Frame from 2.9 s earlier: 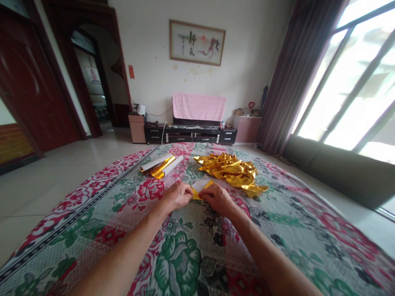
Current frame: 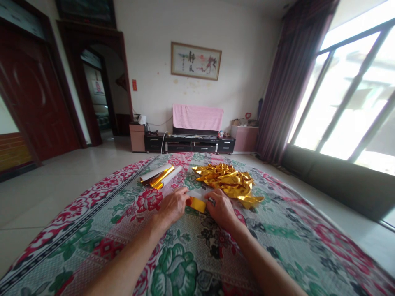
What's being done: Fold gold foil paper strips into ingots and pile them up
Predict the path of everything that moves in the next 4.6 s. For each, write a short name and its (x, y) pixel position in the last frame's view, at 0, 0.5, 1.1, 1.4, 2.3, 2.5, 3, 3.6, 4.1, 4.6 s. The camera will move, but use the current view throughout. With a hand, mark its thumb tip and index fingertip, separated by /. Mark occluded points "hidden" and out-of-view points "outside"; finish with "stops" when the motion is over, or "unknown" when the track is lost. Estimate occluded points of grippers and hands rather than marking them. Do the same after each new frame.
left hand: (185, 200)/(191, 203) (186, 199)/(188, 204) (186, 201)/(189, 205) (187, 208)/(193, 209) (190, 202)/(194, 204) (190, 208)/(196, 207) (191, 209)/(197, 212) (195, 206)/(195, 209) (193, 203)/(193, 207) (193, 203)/(192, 206)
right hand: (211, 201)/(205, 199) (211, 211)/(195, 201) (208, 213)/(195, 210) (208, 213)/(196, 211) (201, 212)/(197, 210) (201, 209)/(197, 210) (205, 204)/(198, 205) stops

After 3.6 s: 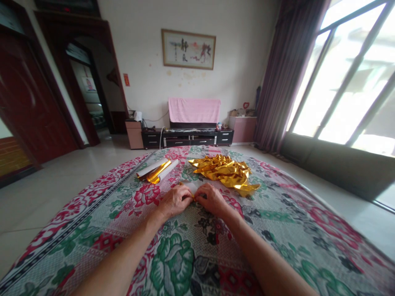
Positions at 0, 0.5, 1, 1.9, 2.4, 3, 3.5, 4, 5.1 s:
right hand: (199, 197)/(195, 199) (199, 197)/(195, 198) (200, 197)/(195, 199) (197, 197)/(195, 198) (197, 197)/(195, 197) (196, 197)/(195, 196) (196, 197)/(192, 198) (196, 197)/(193, 199) (198, 197)/(203, 186)

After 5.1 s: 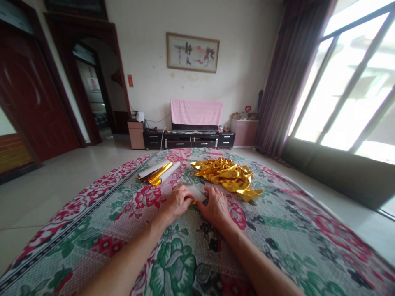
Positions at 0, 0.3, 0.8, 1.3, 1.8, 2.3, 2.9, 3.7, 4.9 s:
left hand: (191, 198)/(194, 200) (191, 197)/(194, 200) (191, 197)/(194, 200) (176, 192)/(185, 189) (182, 196)/(188, 199) (183, 198)/(189, 201) (183, 196)/(189, 200) (183, 196)/(190, 200) (185, 196)/(191, 197)
right hand: (200, 200)/(205, 189) (199, 200)/(203, 190) (198, 200)/(195, 201) (198, 201)/(195, 205) (201, 201)/(197, 205) (206, 198)/(201, 202) stops

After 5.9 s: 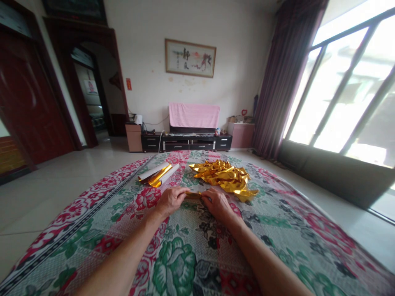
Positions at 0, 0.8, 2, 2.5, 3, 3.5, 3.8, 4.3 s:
left hand: (184, 194)/(191, 191) (184, 190)/(187, 186) (185, 191)/(188, 191) (187, 194)/(188, 197) (188, 193)/(186, 198) (188, 188)/(188, 192) (189, 187)/(190, 190) (189, 192)/(192, 194)
right hand: (204, 197)/(201, 200) (204, 192)/(203, 199) (203, 193)/(204, 194) (203, 193)/(202, 197) (202, 196)/(201, 199) (204, 190)/(204, 195) (207, 188)/(203, 192) (205, 193)/(204, 197)

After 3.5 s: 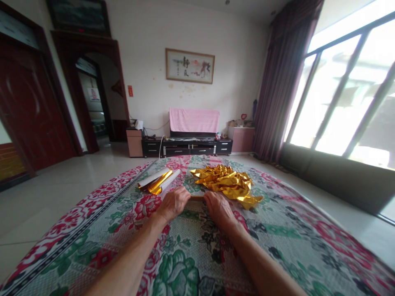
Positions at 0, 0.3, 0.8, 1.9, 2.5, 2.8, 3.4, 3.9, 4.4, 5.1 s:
gold foil paper piece: (197, 198) (197, 200) (196, 206) (195, 208) (198, 208) (199, 208) (194, 209) (193, 208) (194, 208) (199, 206)
left hand: (189, 195)/(190, 200) (190, 194)/(191, 198) (191, 199)/(193, 202) (189, 205)/(196, 206) (188, 206)/(197, 205) (188, 206)/(196, 205) (188, 206)/(195, 209) (178, 205)/(188, 205) (175, 198)/(181, 200) (188, 202)/(189, 201)
right hand: (206, 197)/(206, 202) (209, 196)/(205, 199) (208, 201)/(206, 205) (206, 207)/(199, 211) (210, 210)/(200, 207) (214, 208)/(206, 207) (204, 212)/(197, 216) (205, 212)/(196, 214) (206, 212)/(199, 217) (210, 206)/(204, 201)

